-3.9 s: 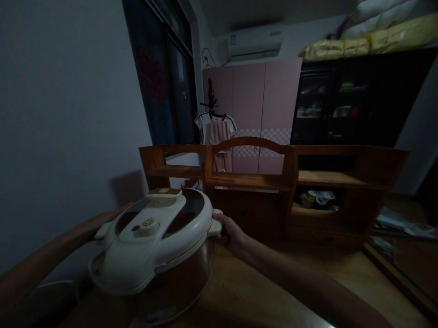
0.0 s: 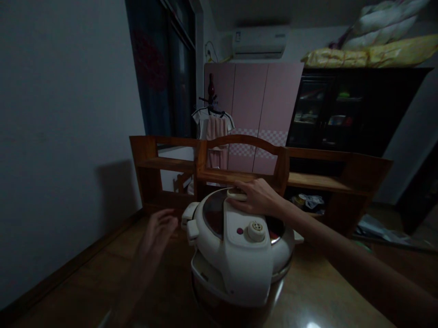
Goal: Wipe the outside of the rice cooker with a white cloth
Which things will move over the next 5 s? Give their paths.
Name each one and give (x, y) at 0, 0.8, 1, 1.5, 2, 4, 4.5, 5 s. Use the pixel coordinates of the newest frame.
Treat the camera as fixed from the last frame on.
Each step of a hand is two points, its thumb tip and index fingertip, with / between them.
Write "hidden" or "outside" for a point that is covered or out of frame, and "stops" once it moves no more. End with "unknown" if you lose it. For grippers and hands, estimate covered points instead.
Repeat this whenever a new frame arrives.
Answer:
white rice cooker lid: (242, 235) (244, 232) (243, 232) (243, 232) (242, 232) (419, 241) (392, 289) (370, 327)
left hand: (174, 223)/(171, 213) (197, 205)/(197, 194) (189, 203)/(192, 198) stops
right hand: (230, 200)/(237, 193) (229, 200)/(237, 191) (229, 200)/(237, 191) (229, 200)/(238, 192) (227, 198)/(238, 190) (424, 189)/(405, 177) unknown

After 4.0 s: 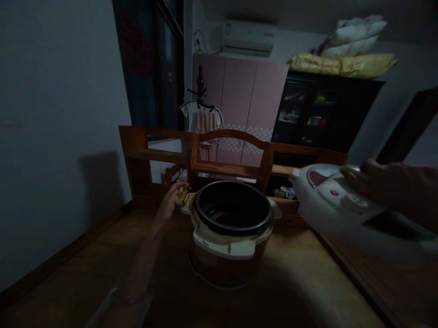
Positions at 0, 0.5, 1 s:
white rice cooker lid: (356, 208) (339, 243) (325, 272)

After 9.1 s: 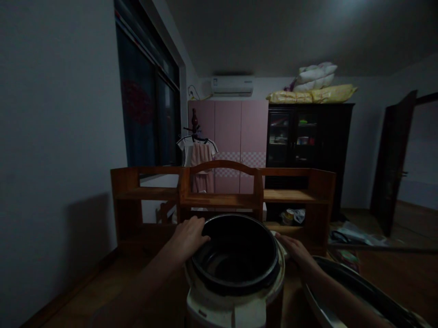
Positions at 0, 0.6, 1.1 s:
left hand: (207, 236)/(203, 229) (204, 228)/(199, 227) (205, 228)/(200, 228)
right hand: (276, 233)/(271, 241) (277, 232)/(274, 243) (265, 232)/(273, 236)

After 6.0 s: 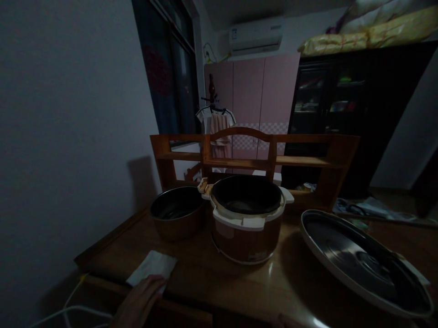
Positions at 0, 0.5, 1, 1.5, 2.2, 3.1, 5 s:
white cloth: (153, 271) (165, 230) (196, 197) (262, 194) (270, 241) (284, 224) (282, 228)
left hand: (153, 298)/(164, 283) (153, 223)/(151, 219) (185, 181)/(187, 174) (255, 178)/(257, 174) (248, 202)/(246, 199) (256, 213)/(270, 211) (259, 211)/(268, 209)

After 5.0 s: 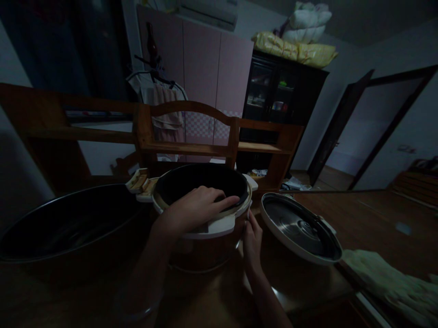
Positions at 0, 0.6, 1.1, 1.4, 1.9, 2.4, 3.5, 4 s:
white cloth: (247, 217) (235, 247) (222, 247) (228, 250) (215, 254) (226, 264) (223, 271) (223, 272)
left hand: (227, 205)/(235, 200) (232, 202)/(234, 199) (235, 203)/(235, 202) (234, 203)/(236, 202) (232, 204)/(235, 202) (234, 201)/(226, 205) (234, 200)/(227, 205) (234, 200)/(230, 202)
right hand: (248, 221)/(248, 207) (231, 271)/(235, 244) (217, 279)/(217, 245) (225, 281)/(230, 247) (194, 297)/(212, 256) (208, 285)/(218, 261) (222, 293)/(226, 259) (229, 278)/(230, 257)

